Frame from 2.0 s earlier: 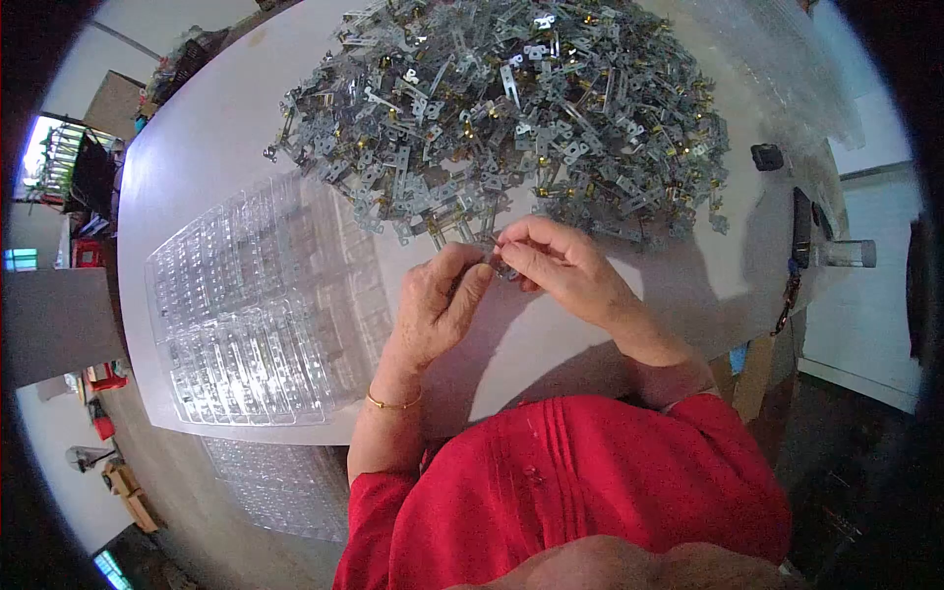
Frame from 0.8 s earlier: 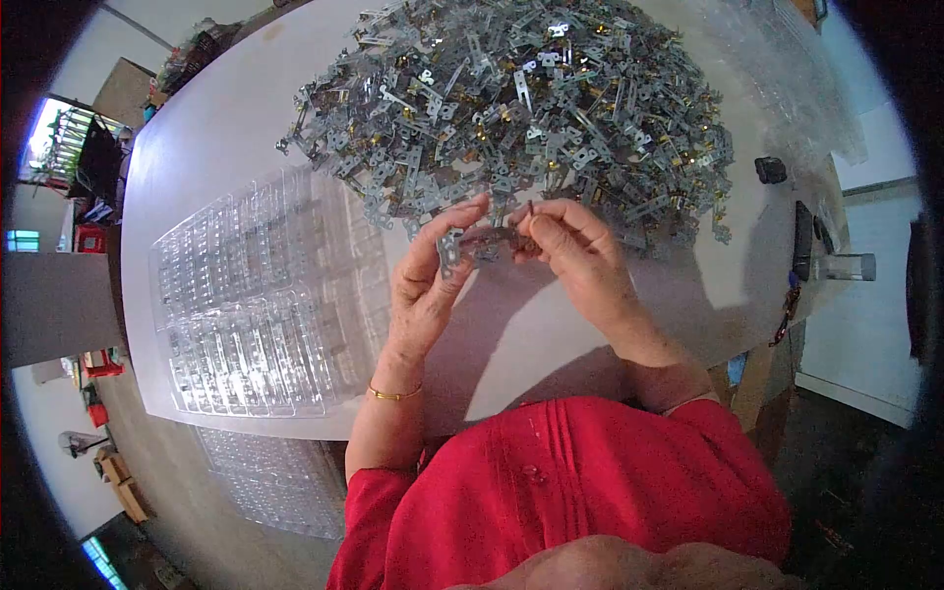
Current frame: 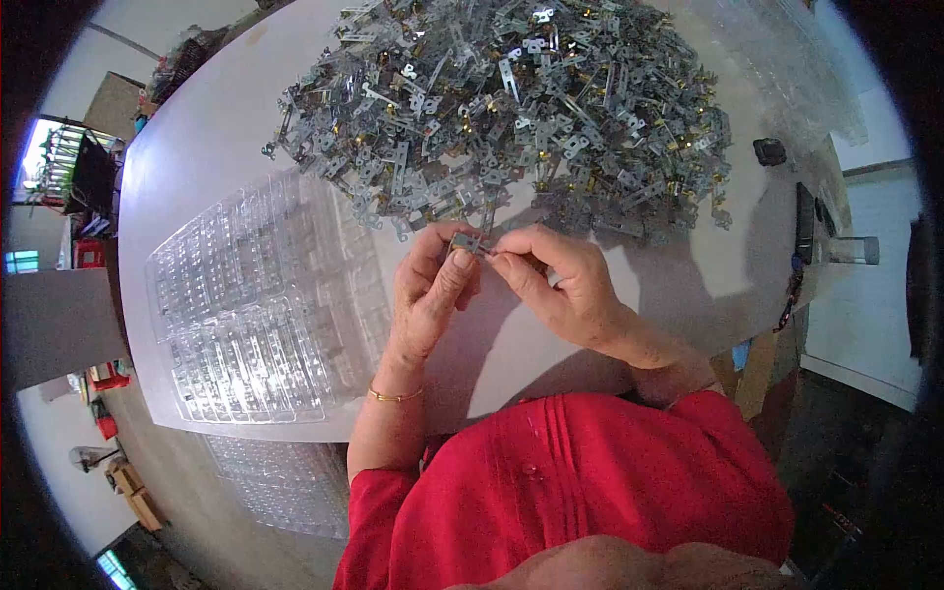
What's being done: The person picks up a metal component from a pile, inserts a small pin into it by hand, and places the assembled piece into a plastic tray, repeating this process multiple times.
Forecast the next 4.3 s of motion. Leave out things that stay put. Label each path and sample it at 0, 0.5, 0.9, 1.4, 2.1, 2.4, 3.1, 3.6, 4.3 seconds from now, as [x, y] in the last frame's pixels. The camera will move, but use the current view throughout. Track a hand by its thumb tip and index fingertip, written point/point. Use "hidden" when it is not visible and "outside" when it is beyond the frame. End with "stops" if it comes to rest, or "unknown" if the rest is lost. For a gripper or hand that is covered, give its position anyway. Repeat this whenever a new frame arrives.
small thin metal pin: [488, 252] [493, 253] [515, 238] [487, 234] [498, 238] [498, 237] [498, 237] [518, 213] [486, 247]
slotted metal bracket with brass fitting: [466, 246] [474, 253] [494, 256] [461, 244] [477, 254] [495, 261] [483, 271] [484, 235] [474, 241]
left hand: [465, 250]/[473, 237] [483, 261]/[471, 232] [496, 267]/[492, 245] [453, 244]/[476, 237] [480, 266]/[477, 243] [498, 273]/[487, 246] [499, 274]/[482, 237] [483, 265]/[469, 208] [481, 259]/[453, 206]
right hand: [500, 265]/[504, 257] [499, 264]/[498, 241] [521, 242]/[522, 227] [502, 250]/[500, 239] [511, 245]/[506, 231] [511, 246]/[501, 233] [510, 241]/[506, 231] [531, 224]/[530, 207] [505, 256]/[503, 242]

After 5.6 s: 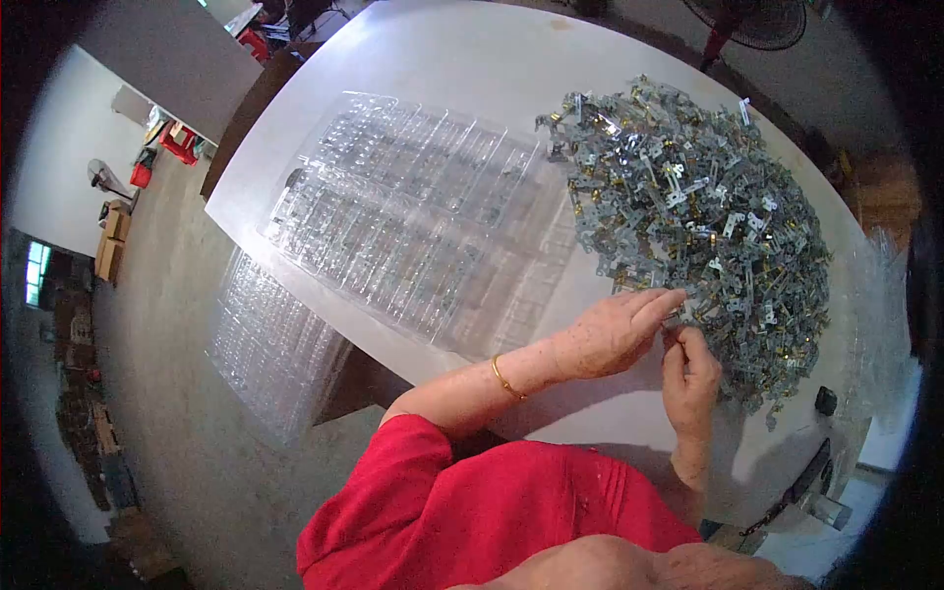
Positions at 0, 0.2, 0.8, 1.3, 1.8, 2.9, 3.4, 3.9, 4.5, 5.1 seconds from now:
small thin metal pin: hidden hidden [671, 331] [550, 351] [524, 357] [523, 357] [526, 404] [535, 409] [536, 407] [623, 369]
slotted metal bracket with brass fitting: [677, 317] [671, 312] [653, 346] [348, 206] [287, 193] hidden hidden hidden hidden hidden
left hand: [649, 328]/[679, 290] [654, 328]/[677, 283] [625, 368]/[631, 343] [332, 241]/[323, 227] [286, 204]/[282, 203] [307, 201]/[301, 201] [568, 335]/[577, 324] [619, 291]/[626, 279] [608, 279]/[615, 265] [624, 286]/[634, 265]
right hand: [674, 341]/[673, 333] [706, 333]/[702, 318] [686, 341]/[682, 327] [562, 359]/[557, 353] [533, 369]/[533, 360] [537, 367]/[536, 357] [543, 416]/[540, 405] [547, 423]/[546, 411] [547, 419]/[547, 408] [591, 401]/[593, 388]

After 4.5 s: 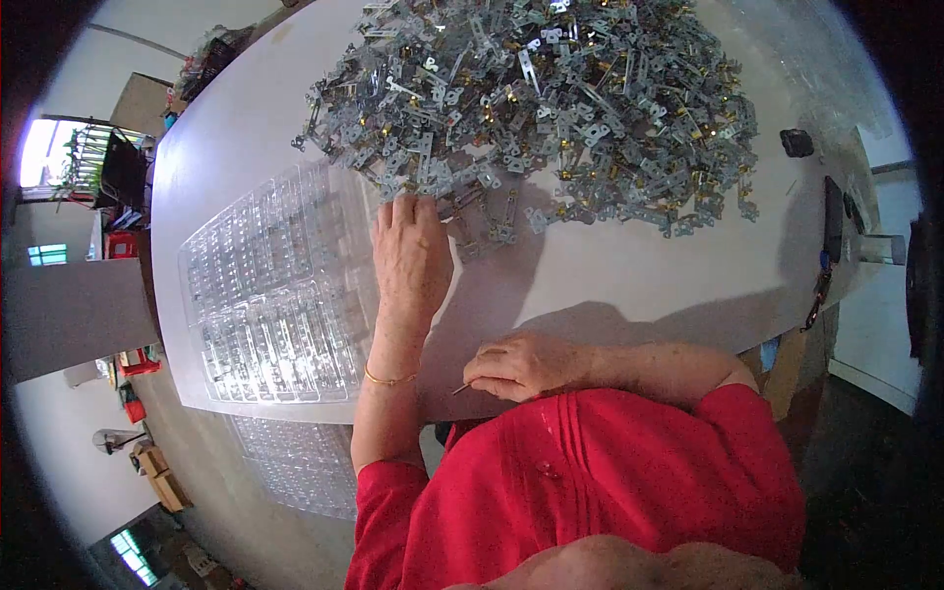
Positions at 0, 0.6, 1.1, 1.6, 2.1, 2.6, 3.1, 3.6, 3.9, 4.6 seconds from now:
small thin metal pin: [460, 388] [496, 309] [535, 216] [483, 250] [484, 232] [485, 236] [496, 242] [505, 228] [498, 232] [494, 238]
slotted metal bracket with brass fitting: [459, 201] [453, 202] [497, 211] [466, 259] [462, 237] [464, 236] [475, 240] [491, 250] [454, 237] [463, 246]
left hand: [436, 227]/[430, 209] [443, 226]/[430, 203] [487, 244]/[473, 221] [458, 269]/[458, 227] [446, 242]/[472, 244] [456, 244]/[452, 232] [460, 252]/[457, 232] [488, 264]/[484, 243] [435, 240]/[456, 245] [450, 250]/[453, 246]
right hand: [480, 391]/[472, 381] [493, 358]/[482, 346] [556, 226]/[547, 212] [501, 260]/[497, 247] [501, 247]/[497, 236] [500, 249]/[498, 238] [502, 253]/[500, 228] [512, 238]/[512, 225] [506, 248]/[506, 241] [505, 251]/[505, 247]

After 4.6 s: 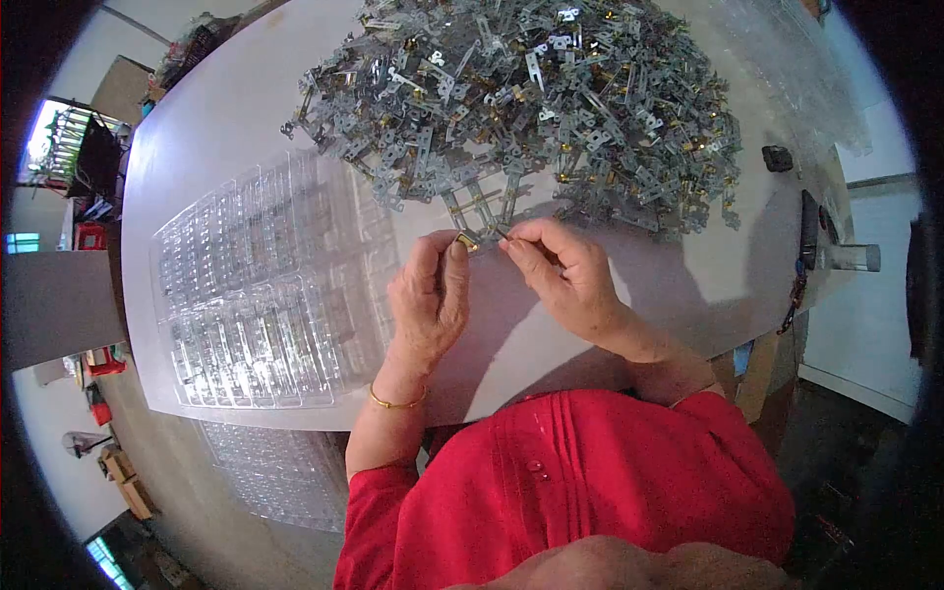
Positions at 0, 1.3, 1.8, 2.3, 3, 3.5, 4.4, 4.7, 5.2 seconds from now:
small thin metal pin: [501, 235] [503, 249] [528, 212] [487, 266] [496, 270] [499, 265] [495, 254] [501, 249] [512, 239]
slotted metal bracket with brass fitting: [468, 242] [491, 248] [472, 248] [458, 269] [483, 262] [494, 256] [470, 263] [491, 267] [504, 269]
left hand: [455, 245]/[456, 242] [460, 249]/[486, 244] [466, 255]/[477, 218] [458, 250]/[470, 248] [467, 268]/[466, 249] [493, 277]/[489, 262] [469, 266]/[468, 258] [474, 277]/[474, 265] [488, 276]/[477, 273]
right hand: [512, 248]/[511, 244] [517, 265]/[516, 252] [539, 226]/[521, 221] [501, 281]/[497, 274] [502, 280]/[504, 263] [510, 272]/[511, 259] [511, 264]/[507, 255] [511, 263]/[502, 249] [518, 251]/[518, 239]

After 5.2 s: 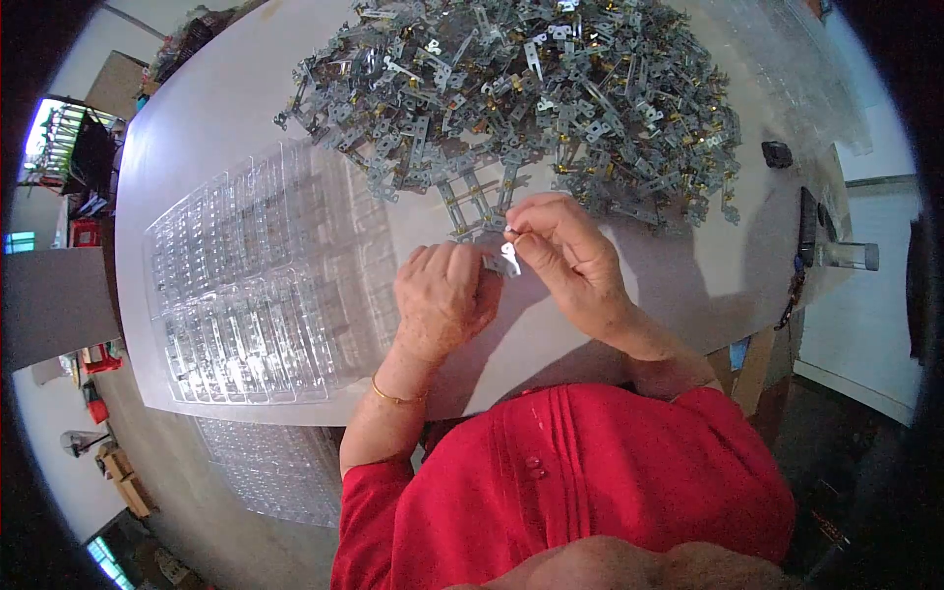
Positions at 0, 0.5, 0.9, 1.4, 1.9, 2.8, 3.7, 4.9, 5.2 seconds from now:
small thin metal pin: [510, 230] [496, 248] [532, 211] [506, 225] [495, 247] hidden hidden [416, 381] [416, 380]
slotted metal bracket with brass fitting: [501, 261] [487, 250] [496, 238] [476, 218] [483, 238] [520, 246] [423, 266] [163, 272] [164, 269]
left hand: [485, 268]/[474, 266] [473, 254]/[465, 244] [478, 264]/[479, 239] [479, 246]/[475, 219] [492, 260]/[473, 224] [511, 297]/[509, 269] [403, 297]/[391, 280] [161, 272]/[162, 279] [160, 271]/[161, 279]
right hand: [516, 243]/[516, 231] [511, 254]/[509, 239] [543, 220]/[536, 212] [528, 238]/[528, 220] [513, 253]/[512, 241] [551, 214]/[538, 202] [514, 251]/[501, 243] [431, 378]/[426, 370] [435, 379]/[427, 370]

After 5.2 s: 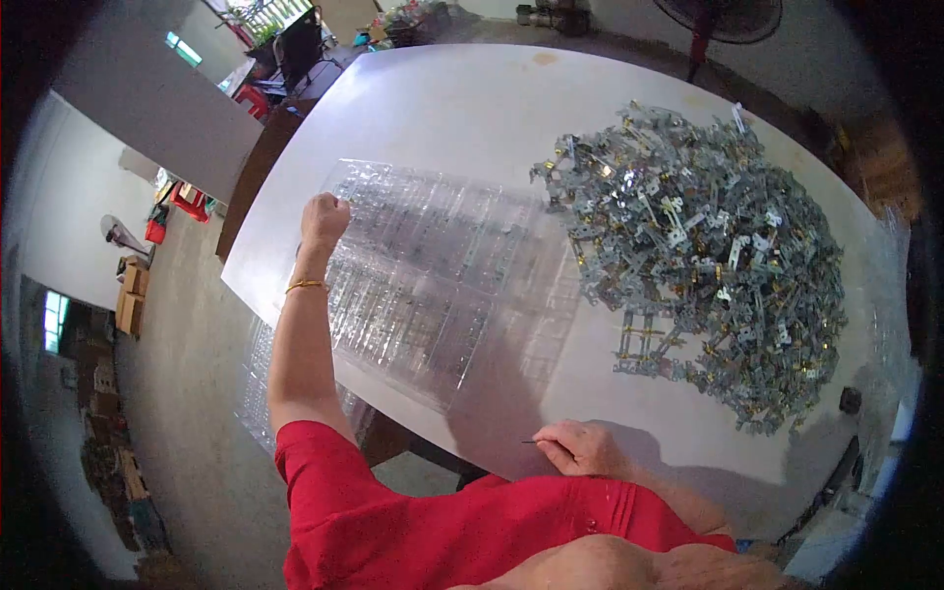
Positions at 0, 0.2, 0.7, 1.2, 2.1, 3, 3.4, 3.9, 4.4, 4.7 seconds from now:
small thin metal pin: [528, 441] [529, 447] [530, 461] [530, 465] [528, 464] [625, 400] [659, 374] [653, 375] [652, 384] [651, 382]
slotted metal bracket with brass fitting: [625, 338] [625, 338] [625, 338] [632, 333] [577, 351] [597, 346] [628, 373] [632, 365] [638, 376] [638, 381]
left hand: [341, 201]/[335, 207] [363, 199]/[352, 192] [595, 394]/[604, 378] [623, 375]/[636, 357] [551, 350]/[551, 352] [605, 358]/[601, 345] [637, 355]/[638, 371] [633, 358]/[633, 363] [635, 384]/[636, 373] [633, 392]/[639, 379]
right hand: [542, 448]/[543, 439] [545, 451]/[545, 440] [549, 472]/[546, 463] [545, 473]/[550, 467] [542, 472]/[548, 463] [635, 411]/[627, 405] [662, 389]/[664, 382] [657, 387]/[660, 380] [652, 394]/[658, 373] [657, 391]/[663, 382]

